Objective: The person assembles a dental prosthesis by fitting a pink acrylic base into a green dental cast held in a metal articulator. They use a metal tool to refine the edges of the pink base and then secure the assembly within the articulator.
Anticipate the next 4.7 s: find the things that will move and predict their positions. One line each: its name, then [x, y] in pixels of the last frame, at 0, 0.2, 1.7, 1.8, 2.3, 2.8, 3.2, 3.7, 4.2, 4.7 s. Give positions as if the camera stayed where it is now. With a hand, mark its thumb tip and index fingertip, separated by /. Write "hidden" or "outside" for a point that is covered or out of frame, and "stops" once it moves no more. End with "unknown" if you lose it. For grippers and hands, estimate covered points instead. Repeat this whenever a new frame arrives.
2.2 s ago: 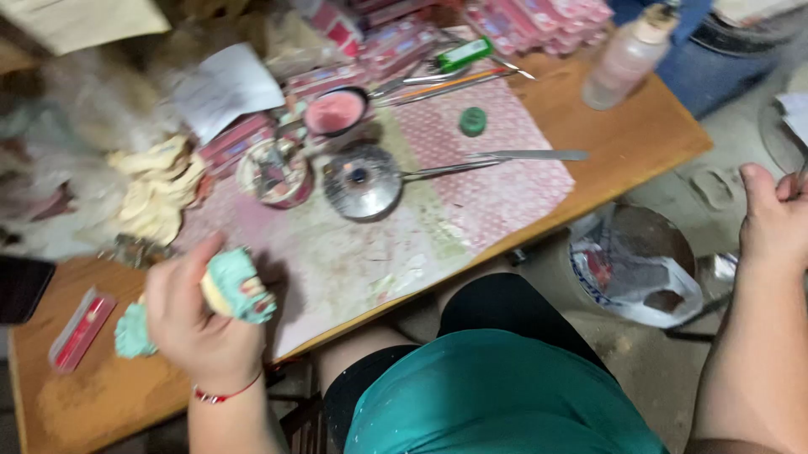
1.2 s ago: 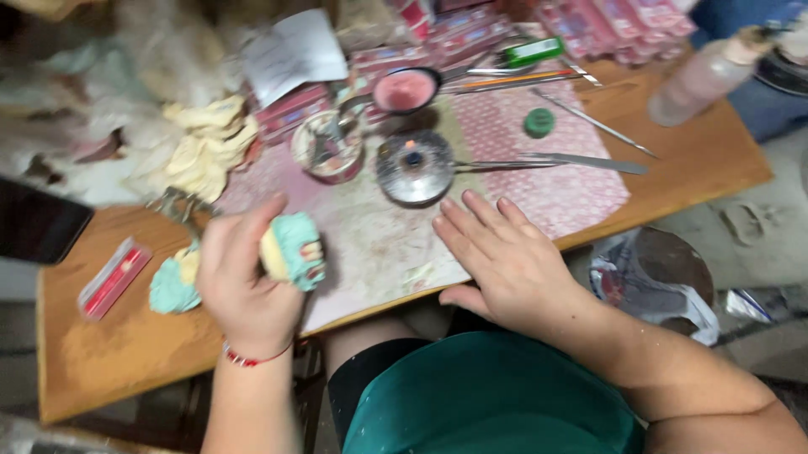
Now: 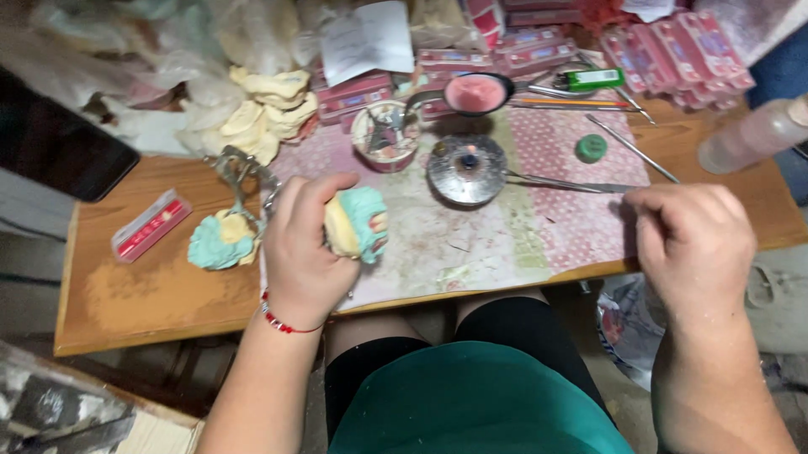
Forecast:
green dental cast on metal articulator: [359, 223] [361, 215] [413, 236] stops
long double-ended metal wax spatula: [634, 149] [632, 144] [549, 211] [543, 210] [530, 206] [523, 209] [527, 217] [516, 226] [510, 251] [502, 250]
left hand: [354, 232]/[351, 181] [354, 242]/[348, 173] [381, 229]/[418, 203] [379, 226]/[421, 203] [389, 237]/[415, 204] [388, 233]/[406, 211] [390, 233]/[414, 206] [393, 230]/[416, 205] stops
right hand: [644, 207]/[632, 203] [663, 175]/[654, 152] [484, 222]/[498, 218] [478, 225]/[490, 217] [471, 223]/[482, 218] [467, 229]/[475, 222] [464, 236]/[472, 226] [459, 241]/[465, 229] [458, 259]/[475, 250] [451, 257]/[464, 252]

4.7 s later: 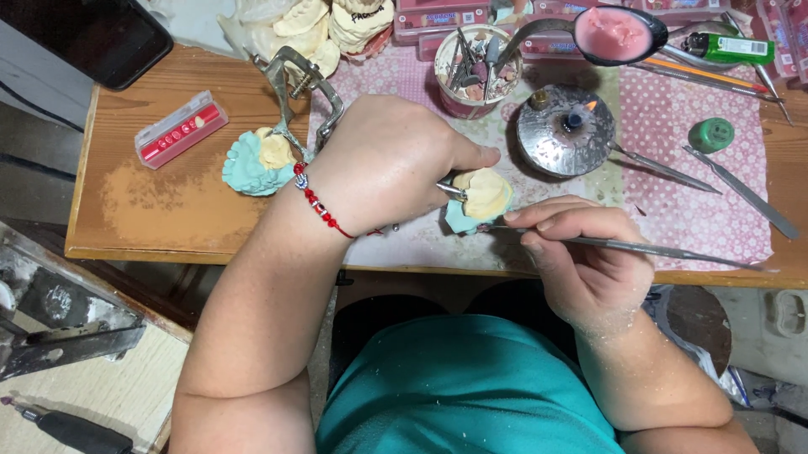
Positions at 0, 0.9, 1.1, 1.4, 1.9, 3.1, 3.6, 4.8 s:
green dental cast on metal articulator: [478, 202] [490, 175] [478, 169] [439, 142] [438, 181] [460, 201] stops
pink denture base with teeth: hidden [506, 193] [491, 175] [449, 138] [442, 176] [466, 201] [465, 203] [478, 213]
long double-ended metal wax spatula: [627, 246] [669, 282] [722, 251] outside [769, 163] outside stops
left hand: [457, 192]/[493, 160] [439, 183]/[488, 127] [492, 209]/[486, 121] [471, 186]/[458, 117] [482, 224]/[470, 152] [494, 223]/[484, 167] [490, 223]/[484, 168] [470, 218]/[461, 158]
right hand: [530, 235]/[550, 233] [628, 257]/[616, 230] [681, 205]/[692, 182] outside [758, 169]/[746, 164] [501, 200]/[507, 179] [503, 202]/[504, 180] [462, 242]/[511, 167]

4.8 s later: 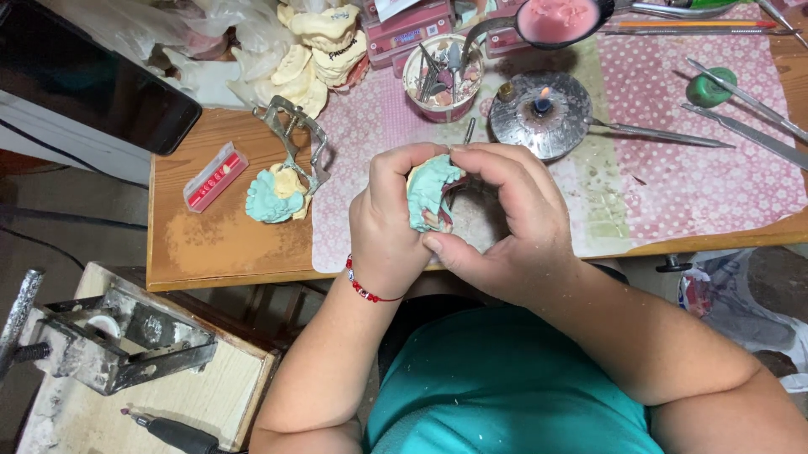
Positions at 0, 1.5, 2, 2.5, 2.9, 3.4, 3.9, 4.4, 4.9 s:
pink denture base with teeth: [446, 202] [442, 196] [442, 195] [444, 195] [444, 195] [446, 195] [447, 194] [441, 197] [428, 197]
left hand: [448, 207]/[427, 154] [444, 203]/[421, 152] [454, 196]/[411, 158] [451, 200]/[413, 160] [453, 202]/[414, 161] [450, 200]/[415, 161] [450, 201]/[418, 162] [450, 192]/[406, 166] [441, 179]/[408, 158]
right hand: [430, 230]/[460, 155] [426, 247]/[479, 167] [428, 226]/[441, 204] [434, 226]/[447, 206] [435, 227]/[448, 206] [437, 225]/[450, 205] [438, 225]/[453, 205] [427, 235]/[446, 198] [431, 230]/[438, 203]

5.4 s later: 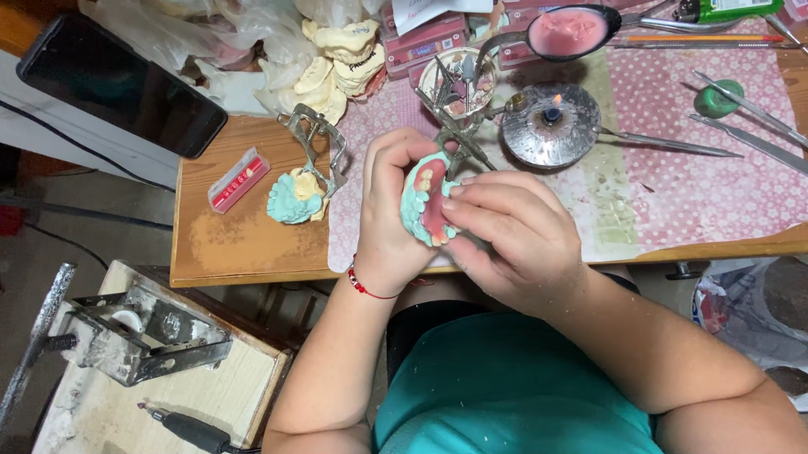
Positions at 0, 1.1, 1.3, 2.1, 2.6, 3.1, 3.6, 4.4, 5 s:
green dental cast on metal articulator: [425, 198] [435, 193] [435, 191] [433, 197] [428, 204] [429, 205] [430, 205] [428, 202] [375, 183]
pink denture base with teeth: [433, 199] [441, 193] [441, 191] [437, 197] [433, 205] [432, 206] [433, 206] [447, 194] [494, 192]
left hand: [443, 175]/[431, 152] [458, 191]/[433, 150] [449, 185]/[442, 145] [440, 175]/[432, 149] [479, 219]/[444, 154] [478, 217]/[445, 157] [479, 223]/[446, 156] [481, 220]/[444, 153] [423, 184]/[363, 131]
right hand: [443, 232]/[444, 207] [446, 225]/[447, 206] [446, 221]/[448, 194] [447, 230]/[447, 208] [452, 241]/[450, 207] [456, 240]/[450, 214] [457, 237]/[449, 213] [464, 230]/[462, 202] [508, 218]/[503, 200]

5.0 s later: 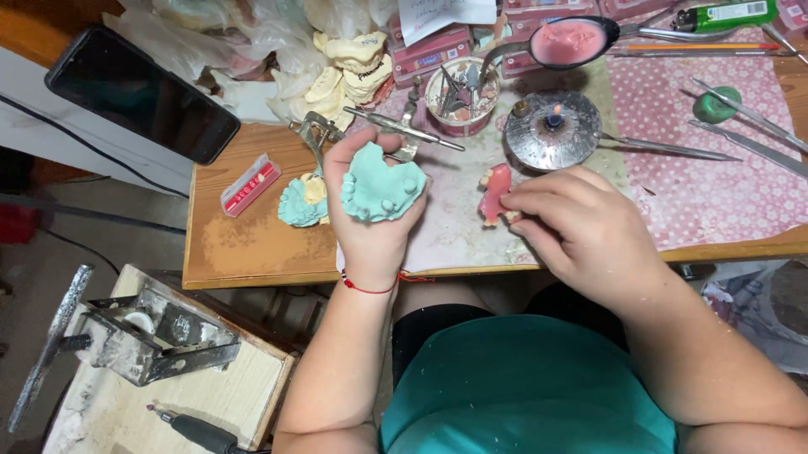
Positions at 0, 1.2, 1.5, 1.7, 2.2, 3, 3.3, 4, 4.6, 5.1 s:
green dental cast on metal articulator: [381, 187] [431, 197] [437, 197] [440, 197] [442, 198] [409, 219] [480, 259] [625, 268] outside outside
long double-ended metal wax spatula: [756, 119] [756, 119] [756, 119] [756, 119] [756, 119] [756, 119] [756, 119] [789, 128] outside outside
left hand: [427, 187]/[370, 137] [447, 189]/[416, 146] [452, 191]/[423, 146] [448, 187]/[421, 146] [447, 183]/[421, 146] [460, 200]/[410, 156] [526, 276]/[472, 205] [642, 282]/[626, 206] outside outside
right hand: [509, 220]/[504, 203] [451, 226]/[444, 213] [463, 231]/[456, 209] [464, 227]/[461, 211] [464, 222]/[460, 213] outside outside outside outside outside

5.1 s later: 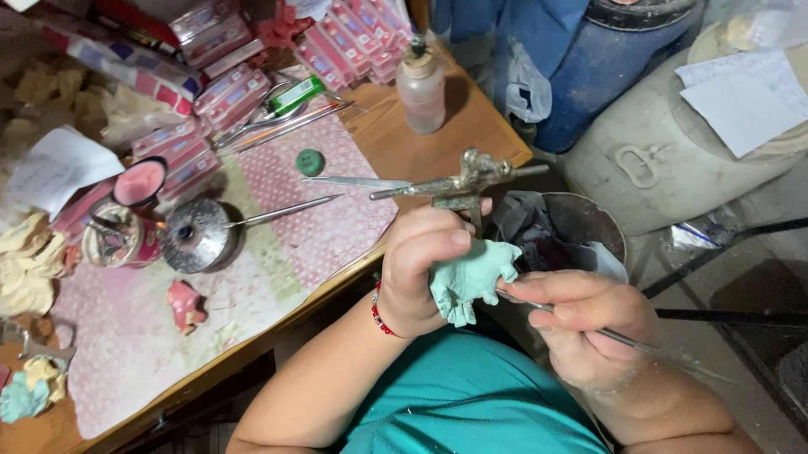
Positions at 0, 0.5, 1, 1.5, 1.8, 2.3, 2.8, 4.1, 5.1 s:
green dental cast on metal articulator: [472, 277] [551, 224] [594, 211] [609, 202] [624, 200] [612, 177] [615, 177] [613, 173] [616, 181]
long double-ended metal wax spatula: [612, 335] [705, 333] [714, 324] [777, 290] [781, 275] outside [780, 277] outside outside
left hand: [487, 271]/[458, 241] [558, 220]/[551, 178] [581, 183]/[604, 161] [604, 182]/[615, 156] [607, 174]/[634, 154] [597, 188]/[617, 129] [605, 187]/[620, 130] [606, 186]/[615, 128] [611, 210]/[616, 142]
right hand: [538, 319]/[564, 320] [624, 295]/[654, 290] [624, 241]/[651, 258] [663, 233]/[709, 244] [661, 213]/[694, 230] [694, 221]/[735, 235] [668, 209]/[698, 220] [697, 199]/[737, 204] [720, 192]/[761, 214]

